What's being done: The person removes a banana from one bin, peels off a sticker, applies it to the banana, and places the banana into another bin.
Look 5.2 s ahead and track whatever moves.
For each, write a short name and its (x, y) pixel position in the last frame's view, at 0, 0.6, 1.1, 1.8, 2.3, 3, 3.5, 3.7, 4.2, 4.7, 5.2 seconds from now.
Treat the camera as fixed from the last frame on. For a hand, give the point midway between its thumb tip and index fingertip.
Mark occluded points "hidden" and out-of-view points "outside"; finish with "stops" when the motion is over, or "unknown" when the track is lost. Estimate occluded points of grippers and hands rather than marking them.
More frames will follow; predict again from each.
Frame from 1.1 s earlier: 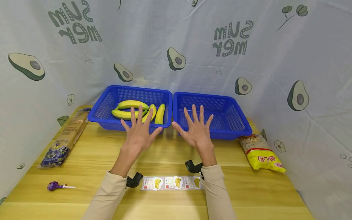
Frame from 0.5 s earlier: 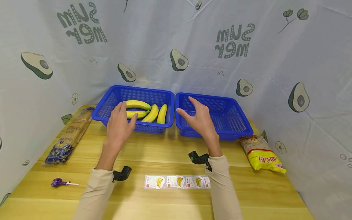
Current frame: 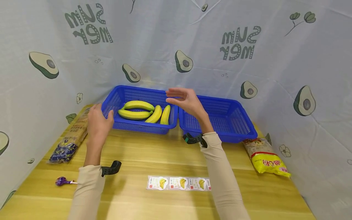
yellow banana: (139, 105) (139, 105) (139, 105) (139, 105) (139, 105) (136, 104) (139, 103) (141, 101) (147, 94) (154, 92) (158, 94)
left hand: (110, 108) (103, 114) (104, 115) (104, 115) (103, 115) (104, 115) (104, 116) (104, 115) (104, 116) (104, 116) (102, 113)
right hand: (174, 94) (162, 91) (154, 94) (154, 100) (153, 103) (152, 108) (154, 104) (156, 102) (165, 95) (172, 93) (178, 95)

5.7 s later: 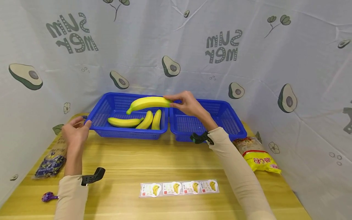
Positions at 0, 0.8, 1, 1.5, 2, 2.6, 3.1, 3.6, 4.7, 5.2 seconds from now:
yellow banana: (151, 101) (157, 108) (159, 111) (163, 117) (166, 125) (168, 136) (170, 144) (170, 150) stops
left hand: (90, 119) (121, 112) (131, 114) (146, 122) (151, 131) (154, 142) (157, 151) (158, 158) (159, 158) (160, 154)
right hand: (172, 101) (181, 109) (182, 112) (186, 118) (189, 127) (191, 140) (192, 149) (190, 155) stops

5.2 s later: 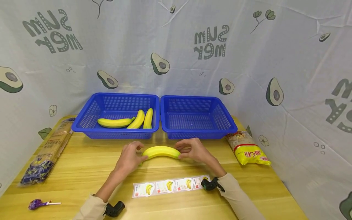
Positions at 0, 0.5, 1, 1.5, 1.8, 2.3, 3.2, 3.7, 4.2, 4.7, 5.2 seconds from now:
sticker backing strip: (173, 186) (173, 186) (174, 186) (168, 190) (163, 188) (160, 181) (155, 171) (156, 169) (155, 169) (154, 170) (152, 174)
banana label sticker: (200, 182) (200, 182) (200, 182) (198, 185) (191, 178) (188, 172) (181, 162) (179, 163) stops
left hand: (152, 153) (180, 171) (187, 187) (181, 192) (176, 186) (172, 179) (174, 165) (174, 165) (173, 165) (173, 165) (173, 171)
right hand: (183, 153) (186, 148) (186, 147) (187, 146) (186, 146) (185, 152) (179, 163) (178, 163) (181, 163) (183, 162) (184, 160)

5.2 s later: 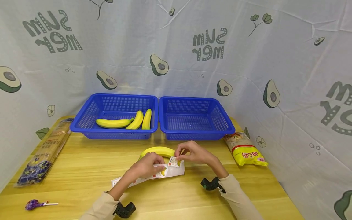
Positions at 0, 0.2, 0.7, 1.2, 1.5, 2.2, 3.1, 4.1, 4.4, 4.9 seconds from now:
sticker backing strip: (151, 175) (154, 181) (156, 183) stops
banana label sticker: (175, 162) (177, 162) (177, 161) (173, 159) (170, 156) (161, 150) stops
left hand: (171, 171) (175, 177) (173, 184) (174, 179) (169, 166) (161, 151) stops
right hand: (183, 160) (183, 161) (182, 159) (178, 156) (175, 153) (170, 148) (169, 147) (167, 150) (167, 152) (168, 152)

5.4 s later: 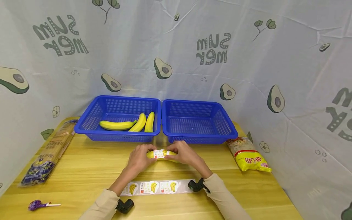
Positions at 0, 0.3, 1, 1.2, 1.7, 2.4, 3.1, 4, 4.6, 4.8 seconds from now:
yellow banana: (160, 154) (160, 155) (165, 161) (166, 162) (174, 162) (189, 153) (187, 130) (176, 109) stops
banana label sticker: (161, 154) (161, 155) (166, 162) (167, 162) (174, 162) (190, 153) (189, 129) (178, 109) (175, 109) (175, 111)
left hand: (162, 156) (163, 157) (167, 159) (169, 160) (174, 157) (171, 138) (176, 137) (173, 135) stops
right hand: (170, 156) (169, 156) (168, 159) (170, 160) (175, 161) (192, 151) (194, 127) (185, 106) (182, 104) (181, 107)

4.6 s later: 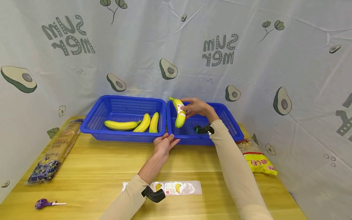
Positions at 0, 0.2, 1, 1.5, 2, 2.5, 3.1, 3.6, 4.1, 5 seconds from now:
yellow banana: (180, 110) (180, 112) (181, 121) (180, 124) (180, 125) (180, 126) (178, 128) stops
banana label sticker: (181, 110) (181, 112) (181, 120) (181, 124) stops
left hand: (178, 136) (178, 137) (178, 136) (178, 136) (178, 137) (178, 136) (180, 137) (176, 146) (155, 142) (121, 134)
right hand: (187, 105) (186, 108) (187, 116) (187, 120) (187, 122) (188, 121) (188, 110) (174, 111) (156, 122) (137, 120)

